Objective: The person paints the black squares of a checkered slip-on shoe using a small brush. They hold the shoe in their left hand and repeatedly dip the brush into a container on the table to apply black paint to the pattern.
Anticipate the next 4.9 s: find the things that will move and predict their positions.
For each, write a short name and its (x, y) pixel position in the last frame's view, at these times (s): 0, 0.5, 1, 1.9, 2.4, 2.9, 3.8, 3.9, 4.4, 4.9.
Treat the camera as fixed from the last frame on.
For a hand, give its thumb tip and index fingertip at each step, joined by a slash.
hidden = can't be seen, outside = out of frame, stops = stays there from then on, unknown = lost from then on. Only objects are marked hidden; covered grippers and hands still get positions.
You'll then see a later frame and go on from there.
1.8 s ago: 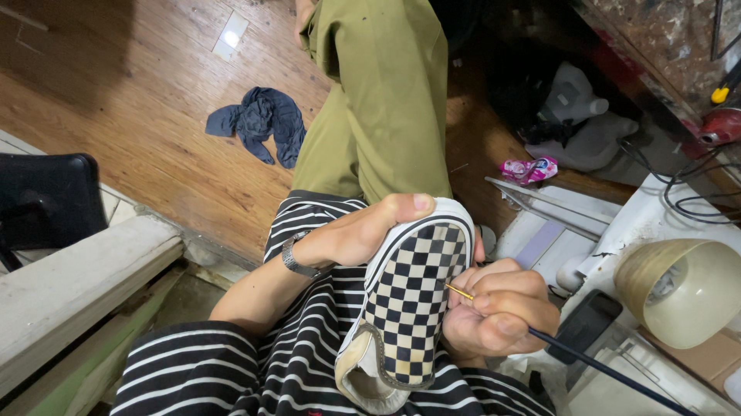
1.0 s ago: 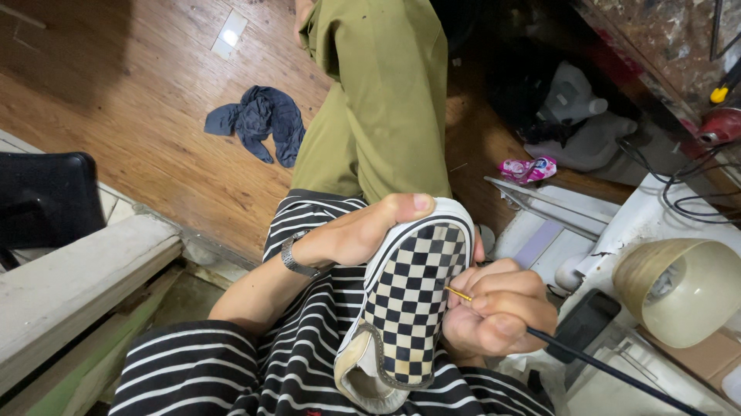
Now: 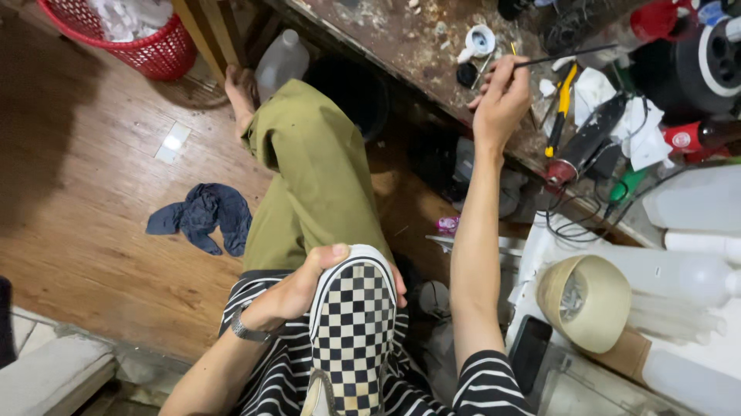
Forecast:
thin black paintbrush: (553, 58) (543, 57) (512, 275) (494, 306) (492, 314) stops
left hand: (350, 250)/(399, 296) (355, 242)/(401, 287) (349, 240)/(386, 279) (358, 252)/(364, 288) (366, 248)/(387, 289) (368, 245)/(387, 286) stops
right hand: (512, 69)/(495, 75) (505, 71)/(492, 74) (489, 283)/(452, 290) (426, 315)/(409, 320) (422, 322)/(408, 329) stops

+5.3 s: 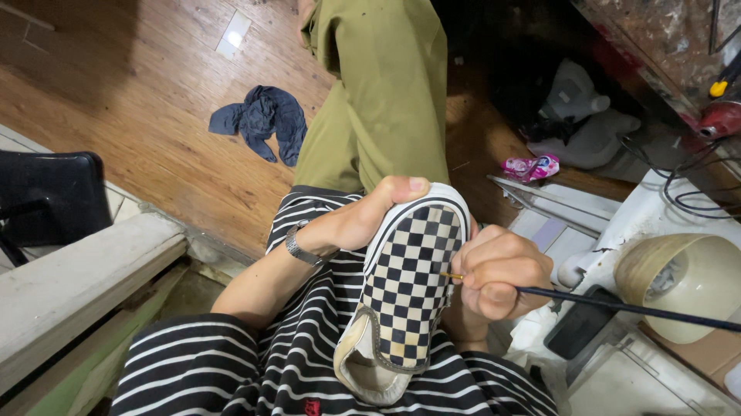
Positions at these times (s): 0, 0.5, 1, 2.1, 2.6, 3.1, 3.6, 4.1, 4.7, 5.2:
checkered slip-on shoe: (404, 291) (404, 292) (403, 293) (402, 294) (401, 295) (401, 296) (401, 297) (402, 295) (400, 296) (395, 222)
thin black paintbrush: (591, 300) (590, 309) (589, 322) (587, 337) (587, 337) (594, 330) (591, 324) (597, 327) (598, 328) (692, 256)
left hand: (439, 176)/(450, 232) (445, 176)/(458, 235) (447, 178)/(464, 237) (445, 179)/(460, 240) (450, 182)/(467, 243) (447, 181)/(462, 242) (443, 180)/(461, 241) (446, 179)/(461, 240) (450, 176)/(471, 245) (344, 129)/(429, 158)
right hand: (496, 292)/(471, 289) (495, 300)/(471, 294) (492, 306)/(469, 297) (490, 307)/(468, 292) (494, 308)/(469, 291) (487, 306)/(470, 298) (494, 306)/(472, 298) (494, 300)/(471, 291) (488, 301)/(471, 295) (664, 246)/(618, 234)

